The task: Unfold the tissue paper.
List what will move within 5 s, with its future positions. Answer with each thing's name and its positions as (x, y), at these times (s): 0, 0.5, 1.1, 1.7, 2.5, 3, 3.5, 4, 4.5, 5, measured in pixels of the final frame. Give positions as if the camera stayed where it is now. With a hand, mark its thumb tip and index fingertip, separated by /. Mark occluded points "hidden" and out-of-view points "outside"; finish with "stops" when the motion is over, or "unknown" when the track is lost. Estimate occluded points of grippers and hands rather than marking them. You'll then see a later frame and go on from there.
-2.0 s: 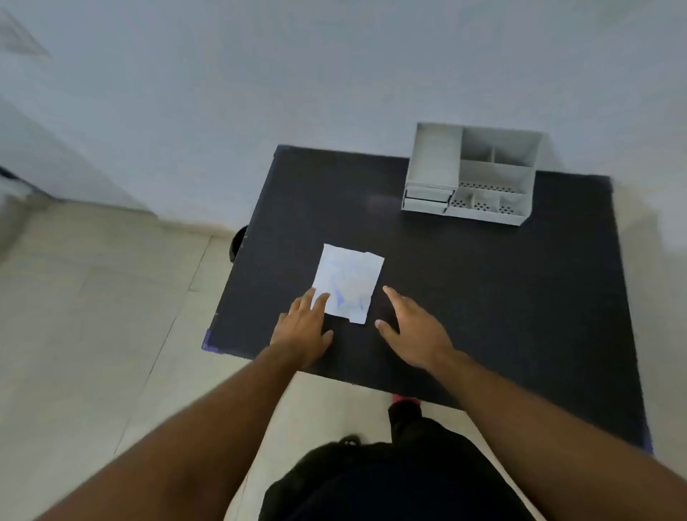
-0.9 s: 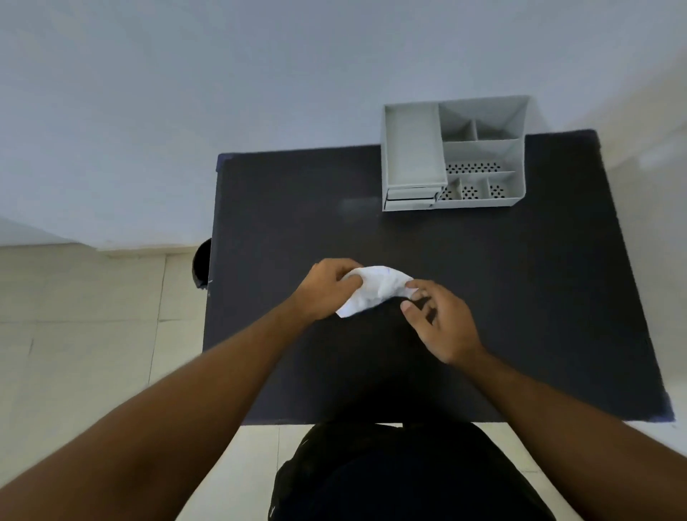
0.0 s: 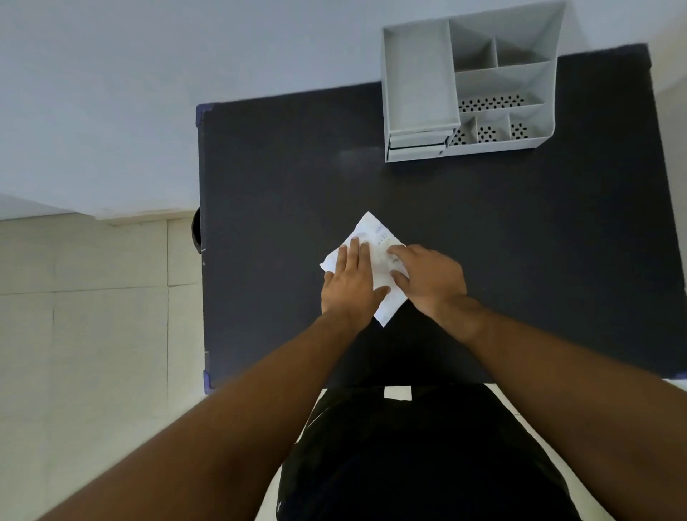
white paper wrapper with blue print: (371, 263) (370, 265) (373, 268) (372, 269) (360, 266) (356, 267) (363, 267) (377, 276) (396, 276) (399, 276)
left hand: (385, 285)/(359, 241) (384, 288)/(353, 241) (379, 292)/(356, 243) (379, 292)/(354, 243) (320, 281)/(324, 229) (410, 274)/(389, 269) (391, 276)/(389, 276) (366, 264)/(367, 275) (362, 264)/(345, 242) (363, 258)/(355, 245)
right hand: (392, 268)/(391, 245) (397, 267)/(403, 268) (394, 258)/(400, 251) (389, 254)/(390, 256) (407, 260)/(404, 262) (406, 274)/(397, 274) (412, 278)/(404, 281) (420, 281)/(414, 276) (449, 273)/(432, 276) (449, 257)/(448, 242)

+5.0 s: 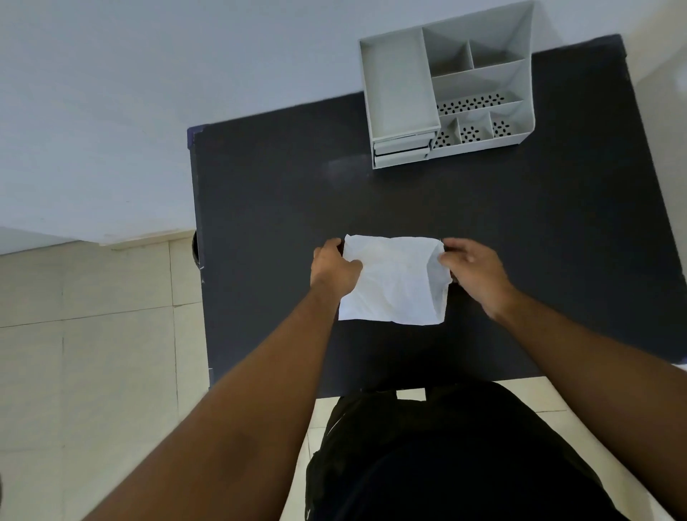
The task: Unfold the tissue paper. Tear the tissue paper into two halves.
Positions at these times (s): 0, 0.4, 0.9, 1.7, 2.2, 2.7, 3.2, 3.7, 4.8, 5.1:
white paper wrapper with blue print: (394, 279) (391, 272) (343, 242) (359, 277) (377, 263) (361, 259) (365, 270) (377, 272) (368, 279) (359, 281)
left hand: (357, 264)/(349, 252) (341, 234)/(343, 246) (282, 248)/(281, 249) (310, 275)/(304, 285) (332, 245)/(335, 249) (330, 247)/(331, 256) (330, 260)/(326, 268) (332, 264)/(325, 276) (328, 269)/(330, 275) (307, 276)/(306, 281)
right hand: (441, 256)/(440, 243) (427, 239)/(416, 234) (392, 264)/(381, 255) (397, 266)/(399, 266) (418, 261)/(415, 266) (405, 259)/(402, 264) (410, 257)/(410, 265) (413, 266)/(415, 275) (410, 271)/(410, 281) (411, 271)/(410, 281)

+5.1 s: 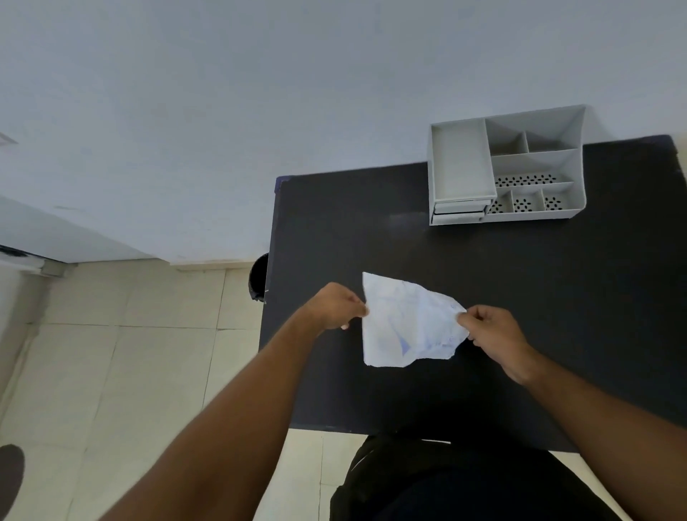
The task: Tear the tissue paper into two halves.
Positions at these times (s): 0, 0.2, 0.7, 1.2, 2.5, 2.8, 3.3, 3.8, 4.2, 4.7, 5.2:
white paper wrapper with blue print: (409, 321) (398, 329) (398, 324) (404, 332) (418, 291) (409, 299) (405, 302) (407, 293) (409, 292) (410, 295) (420, 306)
left hand: (363, 309)/(360, 314) (351, 314)/(348, 313) (448, 344)/(417, 315) (368, 316)/(352, 305) (389, 288)/(388, 294) (374, 292)/(372, 299) (346, 288)/(352, 292) (448, 338)/(429, 301) (432, 318)/(429, 305) (444, 327)/(430, 305) (424, 272)/(429, 253)
right hand: (459, 319)/(458, 329) (440, 325)/(443, 336) (472, 331)/(445, 336) (448, 331)/(445, 333) (456, 299)/(450, 303) (456, 306)/(451, 308) (442, 312)/(440, 313) (456, 318)/(442, 313) (469, 330)/(466, 326) (453, 324)/(451, 329) (462, 316)/(454, 305)

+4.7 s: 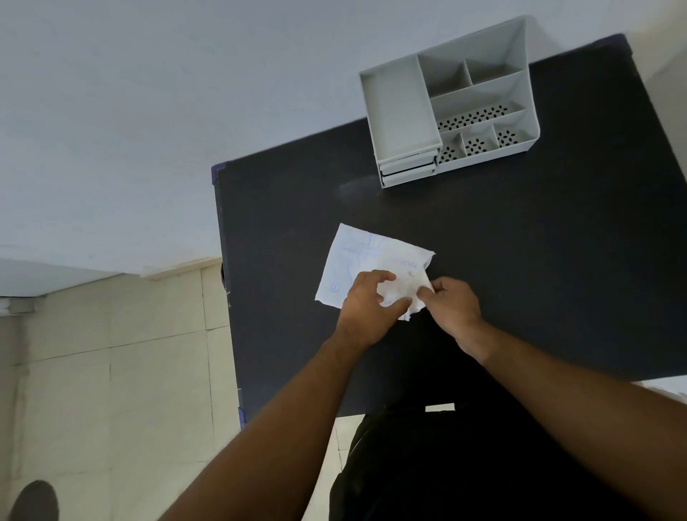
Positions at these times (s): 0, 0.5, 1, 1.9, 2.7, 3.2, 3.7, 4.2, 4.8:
white paper wrapper with blue print: (371, 270) (384, 279) (398, 295) (401, 298) (393, 302) (386, 302) (373, 298) (353, 293) (337, 288)
plain white tissue paper: hidden hidden hidden hidden (441, 257) (435, 252) (443, 245) (437, 253) (436, 275)
left hand: (409, 297)/(393, 275) (381, 243)/(383, 220) (371, 255)/(371, 258) (381, 254)/(381, 256) (366, 259)/(369, 261) (363, 255)/(364, 259) (339, 255)/(338, 256) (396, 303)/(381, 265) (367, 308)/(370, 261)
right hand: (420, 290)/(419, 295) (426, 281)/(416, 272) (440, 256)/(432, 264) (417, 259)/(417, 257) (451, 242)/(445, 243) (448, 252)/(451, 243) (463, 249)/(473, 237) (444, 273)/(458, 244) (454, 281)/(455, 260)

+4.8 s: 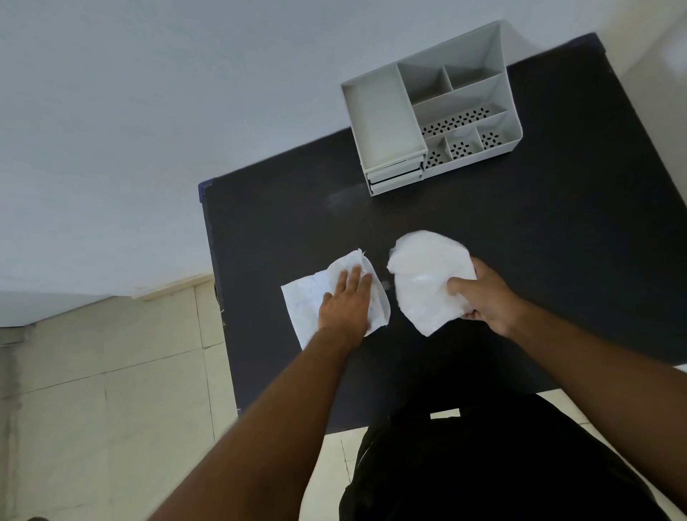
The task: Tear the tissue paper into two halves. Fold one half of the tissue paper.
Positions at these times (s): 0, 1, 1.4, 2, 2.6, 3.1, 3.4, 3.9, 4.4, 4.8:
white paper wrapper with blue print: (332, 300) (301, 317) stops
plain white tissue paper: (430, 280) (398, 248) (389, 275) (372, 283) (377, 253) (391, 251) (415, 236) (387, 239) (372, 245) (376, 260)
left hand: (363, 318)/(363, 270) (358, 226)/(406, 237) (375, 264)/(381, 264) (315, 266)/(354, 260) (377, 256)/(385, 272) (383, 273)/(388, 262) (395, 264)/(402, 251) (375, 257)/(383, 250) (374, 281)/(389, 260) (398, 271)/(404, 269)
right hand: (449, 285)/(448, 264) (407, 298)/(387, 258) (415, 250)/(416, 226) (430, 233)/(431, 227) (402, 281)/(392, 279) (408, 303)/(406, 268) (418, 273)/(419, 258) (409, 326)/(391, 261) (386, 266)/(398, 257) (388, 277)/(394, 267)

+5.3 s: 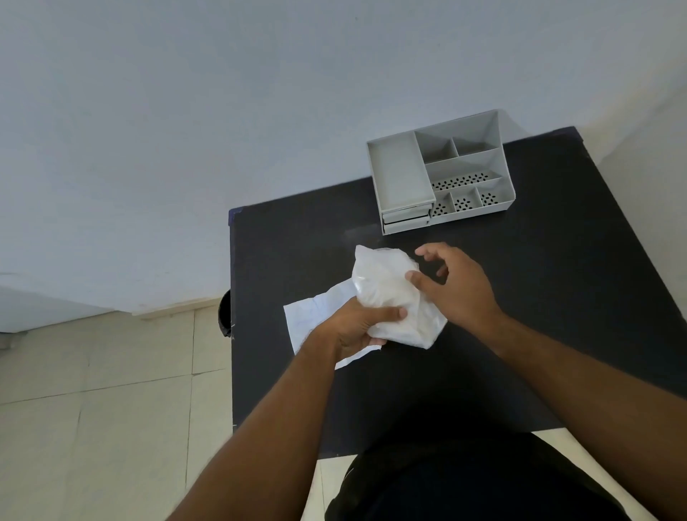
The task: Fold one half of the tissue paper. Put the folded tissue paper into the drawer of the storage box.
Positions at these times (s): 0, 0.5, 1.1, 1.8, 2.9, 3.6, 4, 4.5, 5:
plain white tissue paper: (395, 295) (395, 299) (404, 312) (396, 296) (351, 270) (359, 277) (376, 283) (405, 277) (418, 252)
grey plastic storage box drawer: (407, 215) (407, 215) (407, 215) (407, 215) (398, 212) (413, 239) (417, 244) (412, 215) (412, 215)
left hand: (411, 314)/(409, 301) (401, 310)/(397, 295) (401, 320)/(400, 305) (390, 304)/(386, 297) (352, 269)/(339, 269) (362, 280)/(352, 275) (378, 284)/(368, 278) (406, 277)/(395, 280) (419, 250)/(385, 245)
right hand: (408, 273)/(415, 253) (412, 285)/(408, 279) (413, 292)/(408, 291) (403, 299)/(413, 265) (402, 212)/(398, 214) (419, 274)/(416, 276) (425, 286)/(417, 284) (428, 264)/(422, 267) (437, 263)/(441, 234)

